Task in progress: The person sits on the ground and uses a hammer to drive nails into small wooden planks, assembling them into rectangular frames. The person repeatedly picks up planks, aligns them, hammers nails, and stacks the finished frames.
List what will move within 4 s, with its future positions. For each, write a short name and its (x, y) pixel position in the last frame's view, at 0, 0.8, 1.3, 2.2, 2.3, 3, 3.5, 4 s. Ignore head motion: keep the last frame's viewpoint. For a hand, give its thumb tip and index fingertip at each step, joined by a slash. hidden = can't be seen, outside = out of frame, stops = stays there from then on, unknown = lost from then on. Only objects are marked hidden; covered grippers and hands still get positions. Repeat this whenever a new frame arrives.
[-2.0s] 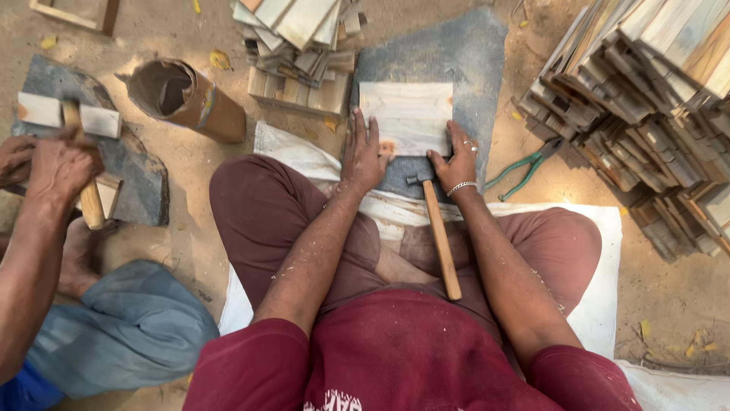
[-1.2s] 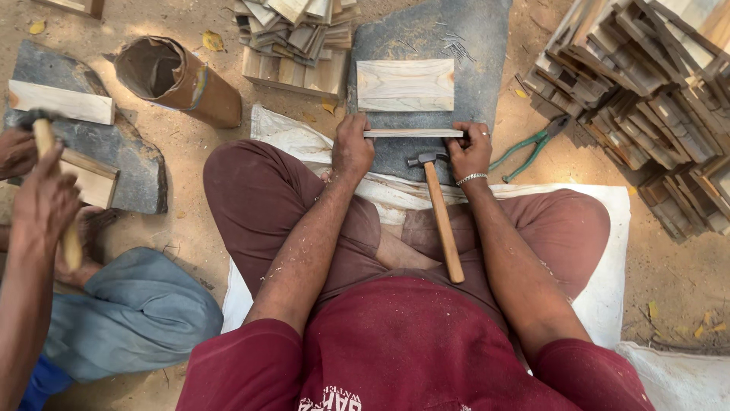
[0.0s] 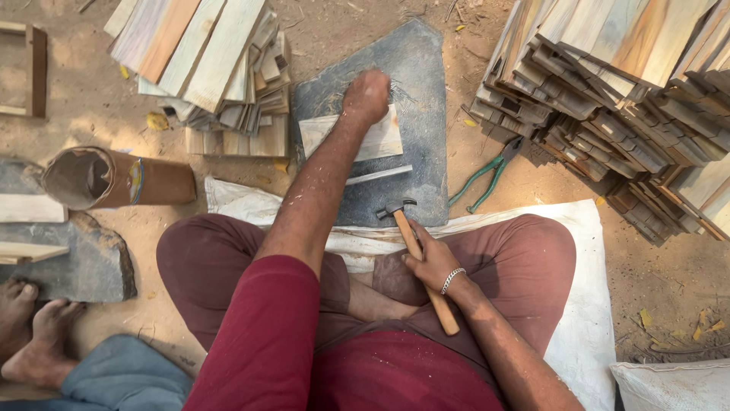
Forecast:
claw hammer with wooden handle: (420, 258) (427, 216) (417, 217) (406, 208) (405, 207) (406, 203) (408, 193) (422, 202)
pale plank with orange knot: (374, 176) (366, 174) (363, 173) (363, 172) (364, 168) (365, 169) (361, 167) (361, 177)
left hand: (380, 97)/(384, 91) (363, 172)/(363, 171) (363, 170)/(363, 171) (364, 174)/(361, 172) (363, 176)/(360, 165) (359, 176)/(354, 161) (359, 178)/(352, 164) (358, 190)/(359, 168)
right hand: (405, 258)/(413, 215) (417, 226)/(432, 197) (407, 222)/(423, 194) (403, 217)/(415, 211) (406, 217)/(416, 211) (401, 206)/(416, 215) (404, 210)/(413, 200) (411, 200)/(422, 203)

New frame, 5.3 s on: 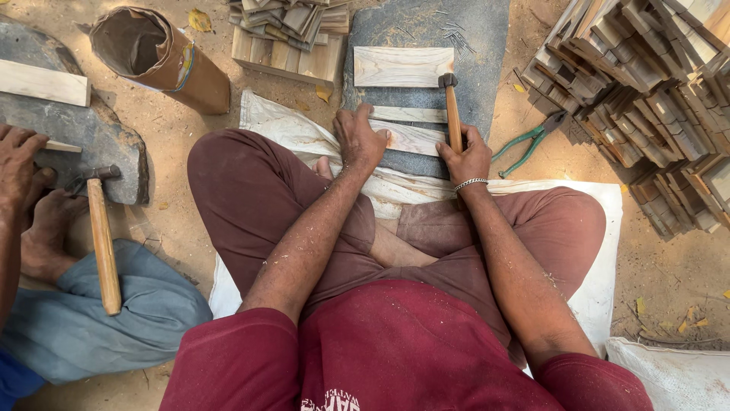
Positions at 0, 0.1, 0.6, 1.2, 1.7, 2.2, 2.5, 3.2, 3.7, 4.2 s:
claw hammer with wooden handle: (454, 123) (458, 123) (477, 73) (490, 142) (620, 194) (623, 202) (493, 157) (469, 163) (526, 167) (508, 166)
pale plank with orange knot: (401, 138) (403, 142) (407, 140) (406, 150) (419, 115) (420, 113) (419, 122) (412, 123) (412, 113) (438, 114)
narrow pale wooden strip: (404, 114) (404, 114) (405, 109) (404, 129) (414, 107) (413, 109) (414, 129) (423, 130) hidden hidden
left hand: (387, 136)/(370, 111) (390, 140)/(374, 111) (399, 151)/(400, 134) (398, 166)/(403, 126) (385, 112)/(391, 107) (386, 114)/(394, 109) (394, 131)/(399, 109) (393, 130)/(397, 125) (444, 114)/(439, 106) (466, 115)/(464, 111)
right hand: (439, 145)/(456, 129) (444, 142)/(460, 125) (486, 83)/(489, 83) (471, 152)/(475, 146) (537, 184)/(556, 162) (496, 173)/(504, 173) (474, 176)/(480, 175) (460, 189)/(476, 187) (497, 193)/(494, 189) (502, 194)/(518, 189)

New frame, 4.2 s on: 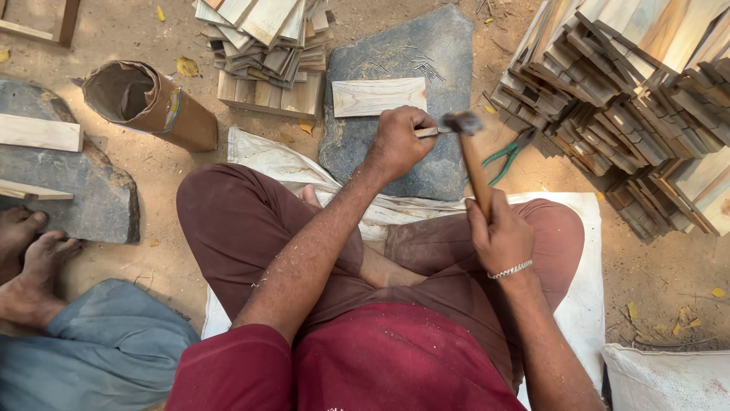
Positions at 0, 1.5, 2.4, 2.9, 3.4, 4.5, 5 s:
claw hammer with wooden handle: (477, 177) (448, 170) (446, 174) (446, 171) (449, 167) (489, 160) (476, 176)
pale plank with orange knot: (411, 135) (394, 146) (395, 145) (406, 142) stops
left hand: (435, 133)/(433, 130) (396, 93)/(395, 86) (401, 124)/(400, 123) (405, 136)/(403, 135) (406, 136)/(406, 136) (408, 142)/(404, 126) (400, 144)/(399, 126)
right hand: (474, 202)/(488, 198) (441, 196)/(454, 197) (438, 198)/(452, 199) (437, 195)/(452, 197) (443, 193)/(451, 197) (472, 194)/(477, 191) (452, 194)/(462, 191)

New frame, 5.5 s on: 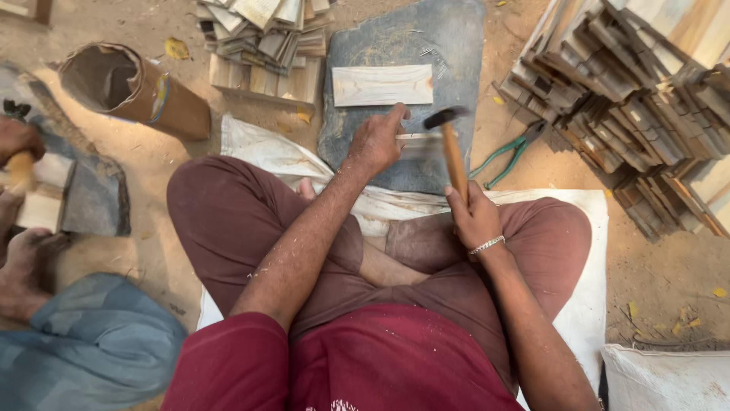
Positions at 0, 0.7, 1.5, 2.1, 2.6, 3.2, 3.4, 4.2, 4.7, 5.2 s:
claw hammer with wooden handle: (455, 169) (456, 161) (451, 120) (494, 82) (520, 33) (477, 168) (515, 133) (492, 186) (499, 184) (449, 213)
pale plank with orange knot: (403, 138) (403, 136) (399, 156) (395, 161) (392, 158) (410, 165) (420, 132) (424, 142) (423, 134) (443, 162)
narrow pale wooden strip: (404, 146) (408, 120) (401, 139) (398, 144) (398, 143) (412, 140) (419, 134) (424, 136) (420, 127) (412, 126)
wide pale plank with arched grain: (382, 86) (388, 74) (400, 111) (399, 115) (401, 115) (411, 122) (417, 142) (423, 143) (420, 137) (410, 109)
left hand: (395, 134)/(403, 115) (394, 101)/(402, 80) (369, 136)/(358, 117) (392, 179)/(397, 135) (391, 175)/(398, 138) (376, 166)/(384, 134) (379, 138)/(379, 120) (365, 131)/(376, 124) (368, 137)/(376, 127) (371, 150)/(375, 131)
right hand: (448, 187)/(458, 194) (447, 170)/(449, 180) (433, 155)/(450, 144) (480, 98)/(486, 100) (490, 53)/(499, 34) (458, 171)/(461, 167) (486, 144)/(492, 143) (476, 204)/(495, 199) (475, 214)/(478, 217) (449, 219)/(462, 212)

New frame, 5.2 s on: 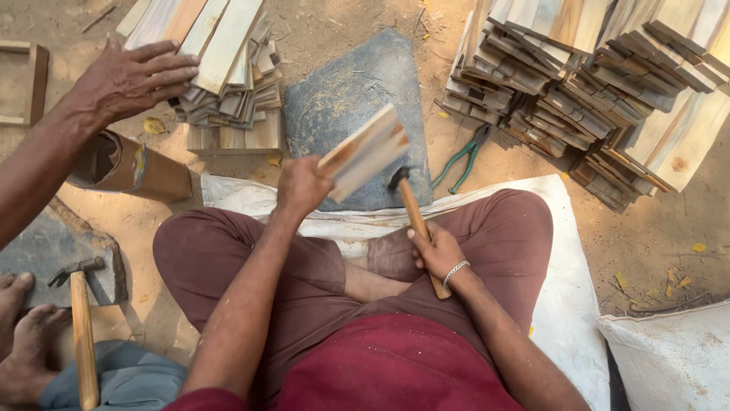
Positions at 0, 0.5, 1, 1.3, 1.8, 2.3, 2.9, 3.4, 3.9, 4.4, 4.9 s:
claw hammer with wooden handle: (417, 226) (403, 232) stops
pale plank with orange knot: (367, 166) (401, 179) (417, 190) (421, 181) (548, 15) (542, 13) (533, 30) stops
narrow pale wooden strip: (360, 153) hidden hidden hidden outside hidden hidden hidden hidden hidden hidden
wide pale plank with arched grain: (354, 139) (399, 186) (419, 198) (422, 186) hidden hidden hidden hidden hidden hidden hidden
pale greenish plank with straight grain: hidden hidden hidden hidden (156, 47) (156, 47) (156, 47) (156, 47) (156, 47) (156, 59) (283, 119)
narrow pale grey plank: hidden hidden hidden hidden (188, 46) (188, 46) (188, 46) (188, 46) (188, 46) (191, 55) (310, 130)
pale cream plank: hidden hidden hidden hidden hidden hidden hidden hidden (206, 61) (214, 43) (332, 130)
left hand: (329, 181)/(329, 164) (351, 184)/(344, 160) (390, 189)/(386, 183) (361, 187)/(357, 175) (272, 219)/(268, 208) (360, 393)/(349, 311) outside (298, 350)/(315, 337) (195, 100)/(134, 88) (202, 97)/(156, 100) (303, 164)/(269, 154)
right hand: (410, 226)/(422, 218) (540, 128)/(532, 126) (439, 200)/(441, 178) (448, 189)/(438, 170) (609, 20)/(608, 0) (523, 38)/(541, 16) (410, 166)/(417, 151) (323, 149)/(323, 131) (259, 107)/(270, 75) (232, 88)/(252, 67) (324, 173)/(354, 146)

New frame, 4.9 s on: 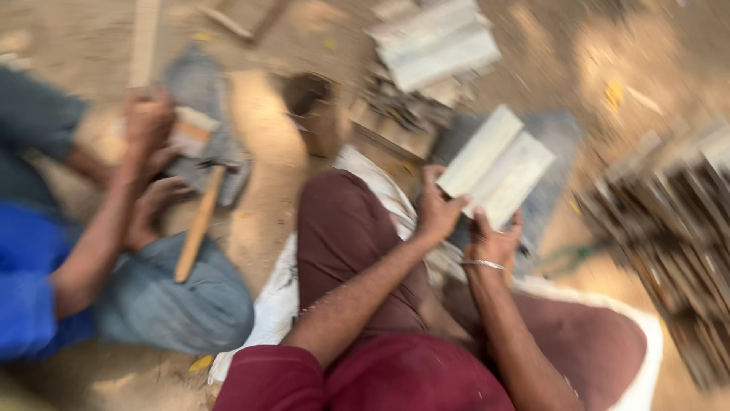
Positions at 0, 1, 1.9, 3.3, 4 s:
claw hammer with wooden handle: (509, 301) (509, 301) (509, 301) (523, 294) (539, 299)
pale greenish plank with straight grain: (479, 150) (487, 173) (496, 167) stops
narrow pale grey plank: (495, 170) (481, 190) (486, 182) (490, 187) (490, 187)
pale cream plank: (513, 180) (475, 207) (479, 199) (492, 212) (492, 212)
left hand: (467, 193)/(444, 169) (482, 193)/(487, 162) (456, 208)/(445, 162) (515, 159)/(514, 154) (519, 154)/(523, 149)
right hand: (476, 210)/(513, 202) (460, 215)/(464, 209) (502, 221)/(538, 197) (511, 275)/(516, 271) (524, 286)/(529, 276)

